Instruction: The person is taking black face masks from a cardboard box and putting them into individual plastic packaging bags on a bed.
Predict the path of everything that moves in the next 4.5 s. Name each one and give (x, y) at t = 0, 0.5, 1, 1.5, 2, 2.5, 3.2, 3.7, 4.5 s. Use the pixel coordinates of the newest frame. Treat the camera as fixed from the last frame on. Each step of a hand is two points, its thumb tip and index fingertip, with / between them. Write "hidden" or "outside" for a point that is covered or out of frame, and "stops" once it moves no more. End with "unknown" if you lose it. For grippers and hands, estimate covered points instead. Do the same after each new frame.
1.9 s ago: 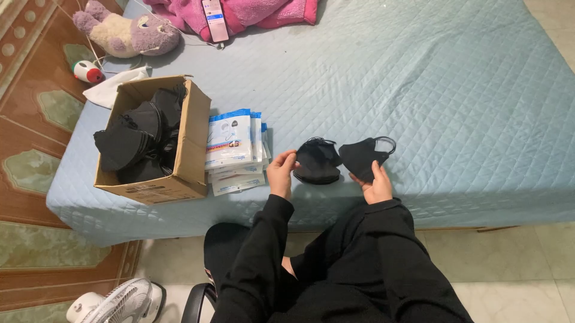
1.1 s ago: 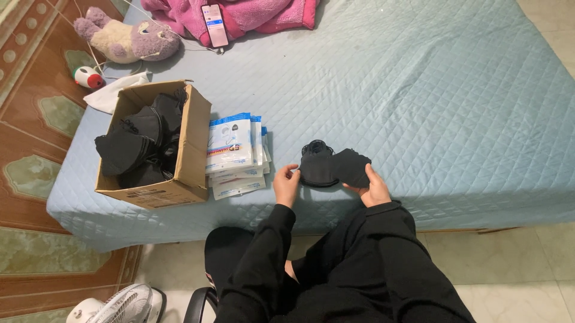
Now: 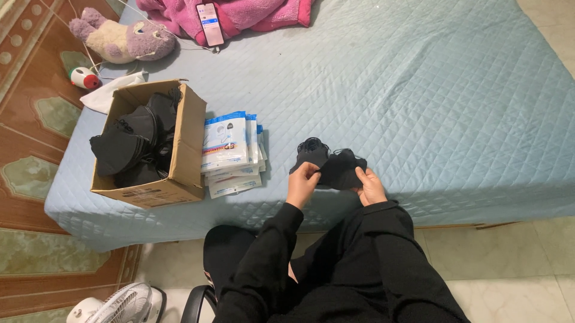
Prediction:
stack of black face masks: (310, 158) (310, 158) (310, 158) (310, 158) (310, 158) (310, 158) (310, 158) (310, 158) (314, 174)
small bunch of black face masks: (342, 171) (355, 166) (355, 167) (351, 168) (347, 169) (345, 172) (355, 168) (341, 177) hidden
left hand: (318, 175)/(317, 171) (300, 168)/(297, 159) (297, 176)/(295, 165) (289, 171)/(290, 164) (328, 174)/(319, 156) (330, 173)/(327, 172) (296, 173)/(293, 164) (323, 175)/(321, 170) (311, 170)/(296, 164)
right hand: (358, 168)/(356, 171) (372, 164)/(365, 161) (374, 165)/(366, 161) (368, 166)/(361, 164) (365, 166)/(360, 167) (359, 167)/(355, 171) (372, 166)/(366, 164) (358, 173)/(351, 170) (326, 170)/(335, 166)

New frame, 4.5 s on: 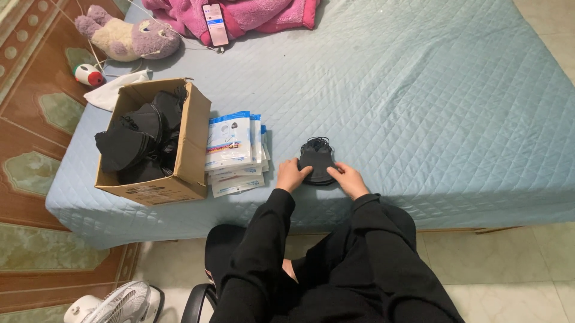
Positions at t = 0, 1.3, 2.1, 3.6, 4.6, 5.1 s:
stack of black face masks: (317, 166) (283, 209) (253, 220) (266, 276) (283, 281) (284, 282)
white and blue plastic bag: (228, 141) (228, 141) (228, 139) (299, 203) (313, 216) (313, 218)
left hand: (311, 167)/(296, 161) (300, 198)/(286, 168) (276, 217)/(273, 204) (291, 242)/(286, 226) (285, 238)/(288, 218) (278, 230)/(288, 222)
right hand: (326, 168)/(335, 164) (298, 198)/(304, 193) (243, 168)/(234, 150) (305, 220)/(305, 221) (301, 239)/(301, 238) (298, 243)/(297, 242)

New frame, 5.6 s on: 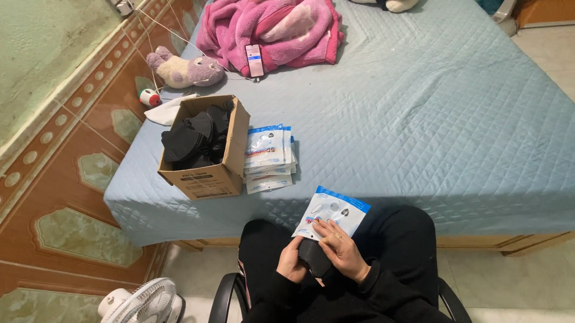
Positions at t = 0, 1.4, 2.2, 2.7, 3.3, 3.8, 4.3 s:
white and blue plastic bag: (332, 218) (314, 232) (323, 226) (327, 234) (329, 224) (335, 235) (460, 156)
left hand: (301, 236)/(311, 235) (295, 235)/(305, 225) (310, 243)/(309, 236) (311, 243)/(309, 235) (292, 228)/(284, 221) (287, 224)/(290, 225) (272, 230)/(274, 227)
right hand: (320, 247)/(321, 248) (327, 236)/(318, 234) (324, 239)/(322, 234) (333, 242)/(332, 238) (345, 226)/(352, 238) (355, 233)/(349, 235) (470, 173)/(471, 167)

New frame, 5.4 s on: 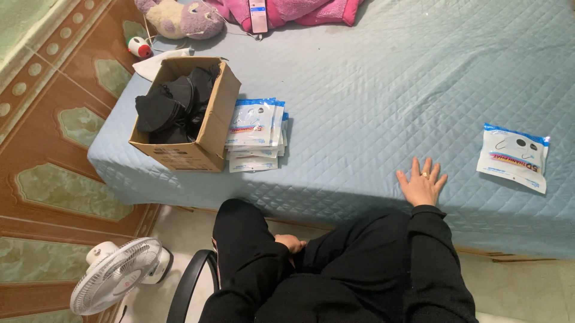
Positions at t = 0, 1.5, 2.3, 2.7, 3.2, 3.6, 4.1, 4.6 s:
left hand: (306, 240)/(294, 245) (278, 237)/(273, 242) (284, 237)/(276, 241) (290, 233)/(281, 233) (282, 220)/(281, 220) (191, 139)/(185, 130) (192, 124)/(168, 117) (179, 123)/(171, 118)
right hand: (399, 170)/(416, 159) (402, 193)/(418, 177) (403, 191)/(421, 172) (403, 193)/(421, 174) (403, 192)/(421, 172) (400, 193)/(418, 172) (404, 192)/(422, 173) (405, 194)/(423, 174)

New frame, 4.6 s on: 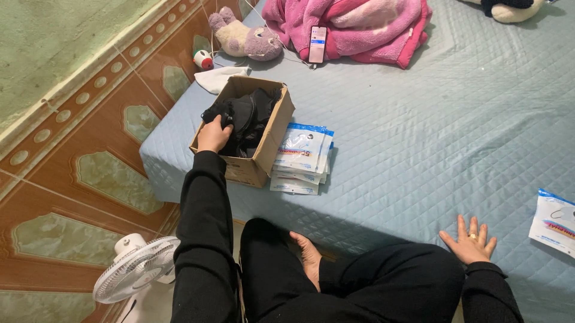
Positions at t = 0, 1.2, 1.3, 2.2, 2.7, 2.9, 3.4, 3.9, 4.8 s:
thick bunch of black face masks: (218, 115) (354, 186) (356, 185) (389, 202) (388, 201) (385, 204) (386, 204) (428, 203) (417, 204)
left hand: (229, 127)/(222, 121) (345, 189)/(342, 184) (348, 193)/(342, 181) (382, 221)/(385, 206) (373, 205)/(364, 187) (370, 208)/(362, 191) (362, 203)/(361, 198) (348, 194)/(348, 187) (350, 199)/(351, 190)
right hand: (439, 233)/(462, 216) (347, 210)/(338, 201) (354, 204)/(345, 196) (412, 191)/(389, 191) (402, 194)/(384, 193) (399, 196)/(379, 194) (400, 196)/(382, 194) (450, 195)/(427, 195) (441, 196)/(419, 198)

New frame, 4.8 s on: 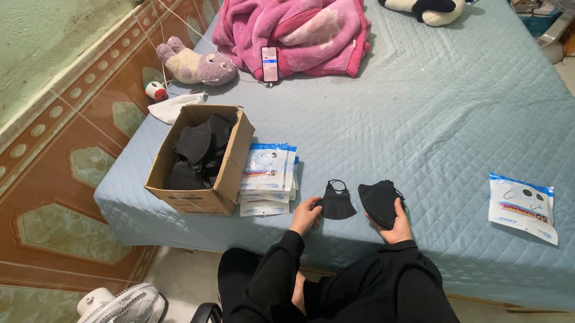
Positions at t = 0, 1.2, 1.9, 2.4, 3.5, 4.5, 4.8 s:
black face mask: (337, 203) (334, 203) (334, 204) (333, 205) (337, 207) (351, 197) (351, 197)
left hand: (320, 208)/(320, 198) (320, 208)/(321, 198) (320, 210)/(322, 200) (321, 210)/(322, 201) (327, 210)/(328, 202) (342, 198)/(336, 188) (349, 200)/(344, 192)
right hand: (399, 191)/(382, 196) (393, 193)/(380, 198) (389, 198)/(381, 200) (389, 199)/(380, 200) (393, 200)/(385, 200) (379, 200)/(377, 203) (376, 201)/(373, 201)

